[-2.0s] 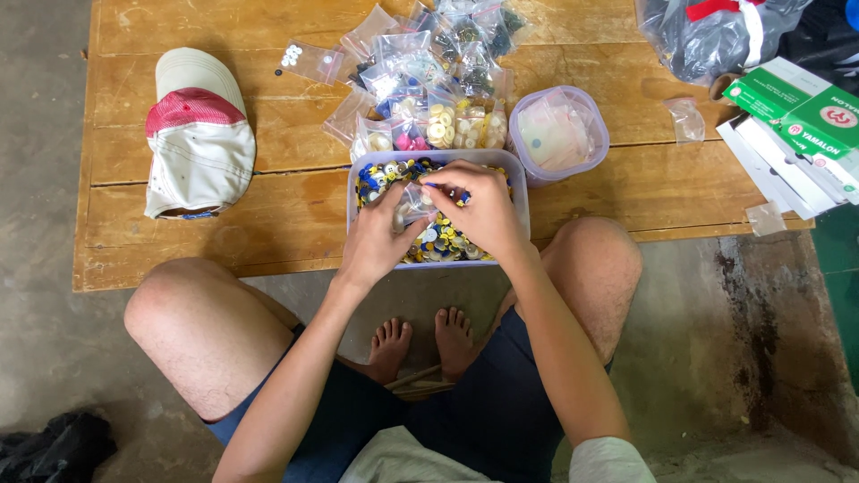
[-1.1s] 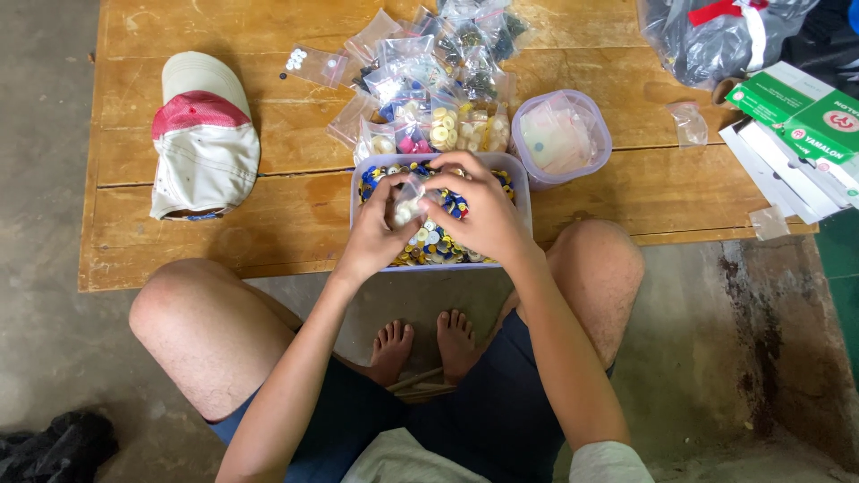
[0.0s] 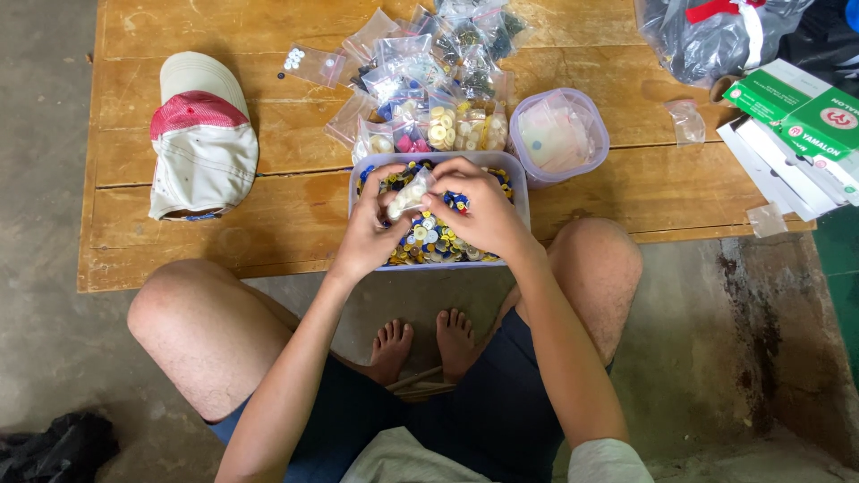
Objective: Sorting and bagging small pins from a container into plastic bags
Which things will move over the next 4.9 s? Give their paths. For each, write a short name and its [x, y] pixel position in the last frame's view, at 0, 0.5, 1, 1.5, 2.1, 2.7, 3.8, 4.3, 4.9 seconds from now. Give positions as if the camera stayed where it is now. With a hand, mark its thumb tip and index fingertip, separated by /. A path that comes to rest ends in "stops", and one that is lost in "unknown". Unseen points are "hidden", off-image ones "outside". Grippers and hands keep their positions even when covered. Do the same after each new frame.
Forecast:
small clear zip bag of white pins: [409, 196] [409, 199] [412, 201] [415, 191] [412, 199] [416, 205] [410, 211] stops
left hand: [409, 219]/[403, 170] [413, 228]/[397, 156] [406, 221]/[386, 160] [407, 204]/[401, 172] [407, 218]/[411, 175] [414, 219]/[419, 195] [411, 221]/[417, 205] [417, 226]/[423, 217] [411, 219]/[415, 211]
right hand: [427, 198]/[427, 198] [428, 194]/[426, 200] [434, 210]/[429, 210] [446, 184]/[437, 210] [440, 204]/[426, 210] [430, 218]/[424, 206] [437, 216]/[425, 214] [425, 218]/[424, 211] [425, 203]/[422, 205]

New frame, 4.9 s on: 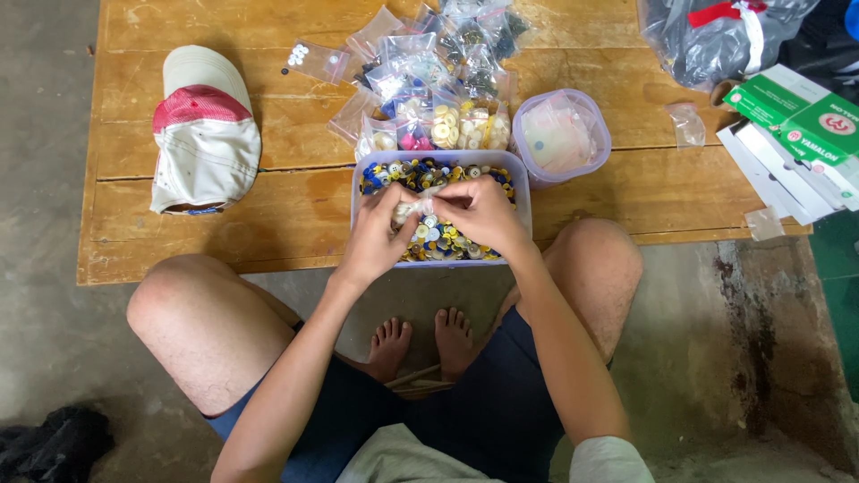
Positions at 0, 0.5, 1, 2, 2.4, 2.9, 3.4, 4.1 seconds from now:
small clear zip bag of white pins: [413, 208] [415, 205] [384, 194] [373, 189] [371, 188] [378, 193] [368, 193] [383, 192]
left hand: [415, 216]/[419, 207] [416, 221]/[426, 181] [402, 194]/[409, 176] [376, 178]/[376, 159] [349, 176]/[362, 150] [376, 181]/[385, 155] [364, 172]/[367, 147] [384, 184]/[379, 151]
right hand: [429, 200]/[426, 202] [431, 206]/[426, 201] [465, 191]/[459, 178] [422, 241]/[408, 241] [435, 224]/[431, 217] [439, 209]/[431, 192] [415, 226]/[404, 218] [426, 222]/[424, 214]

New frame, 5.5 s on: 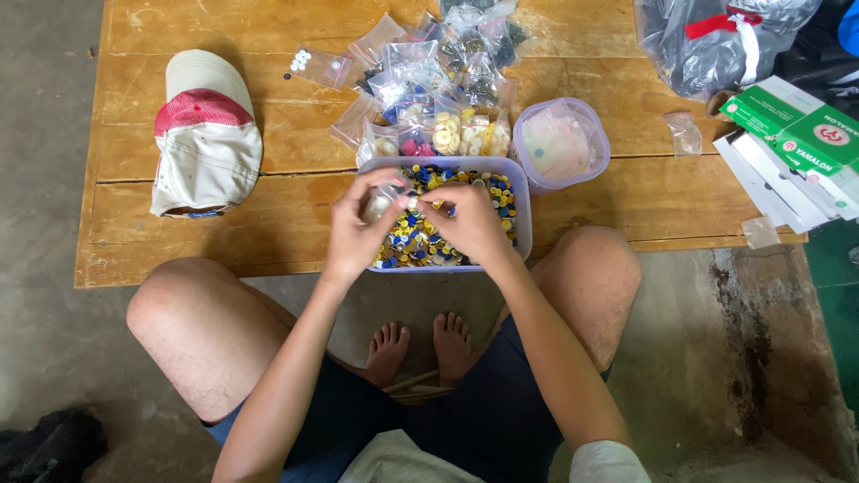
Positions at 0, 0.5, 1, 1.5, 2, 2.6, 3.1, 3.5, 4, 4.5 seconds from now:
small clear zip bag of white pins: [383, 203] [400, 209] [381, 197] [375, 183] [363, 193] [377, 190] [382, 188] [385, 195] [395, 206] [403, 213]
small white round pin: hidden hidden hidden hidden hidden hidden hidden hidden [436, 172] [427, 199]
left hand: [406, 195]/[400, 165] [425, 222]/[413, 180] [371, 174]/[389, 166] [392, 204]/[382, 160] [365, 187]/[367, 169] [381, 187]/[391, 171] [391, 193]/[395, 173] [379, 176]/[391, 168] [414, 206]/[424, 185] [425, 222]/[420, 191]
right hand: [420, 203]/[414, 199] [429, 207]/[427, 196] [460, 202]/[459, 178] [431, 216]/[418, 196] [465, 193]/[454, 181] [429, 198]/[428, 191] [468, 190]/[454, 179] [453, 190]/[450, 186] [445, 177]/[443, 171] [440, 197]/[416, 188]

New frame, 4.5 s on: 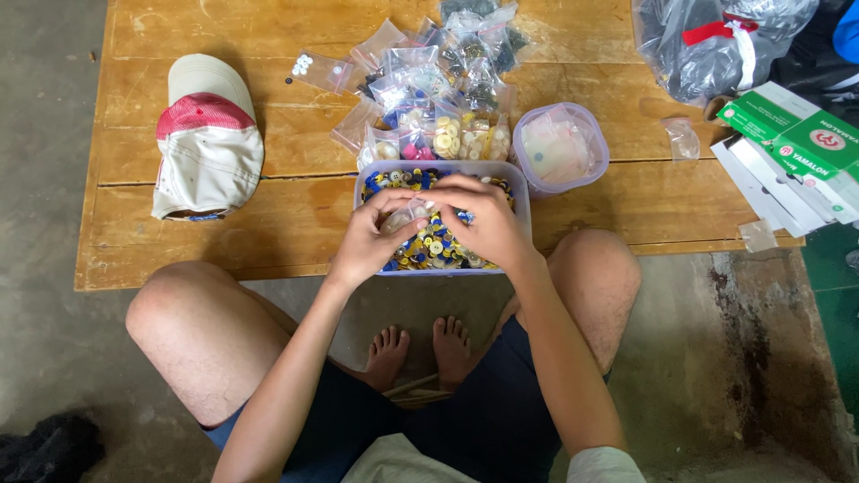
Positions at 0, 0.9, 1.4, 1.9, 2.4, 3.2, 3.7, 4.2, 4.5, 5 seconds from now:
small clear zip bag of white pins: [404, 217] [390, 190] [389, 193] [401, 199] [408, 208] [395, 193] [378, 192] [372, 194] [380, 192] [384, 194]
small white round pin: hidden hidden [434, 218] [436, 191] [427, 190] hidden hidden hidden hidden hidden
left hand: [425, 225]/[420, 195] [402, 201]/[385, 173] [397, 199]/[382, 170] [418, 215]/[399, 178] [419, 219]/[414, 183] [409, 202]/[398, 167] [386, 186]/[394, 175] [374, 183]/[379, 175] [392, 190]/[389, 178] [379, 189]/[376, 174]
right hand: [441, 201]/[417, 192] [451, 214]/[446, 203] [441, 230]/[437, 221] [445, 194]/[442, 188] [439, 194]/[430, 194] [455, 174]/[449, 175] [446, 209]/[446, 199] [448, 203]/[429, 182] [443, 199]/[431, 189] [458, 220]/[449, 206]

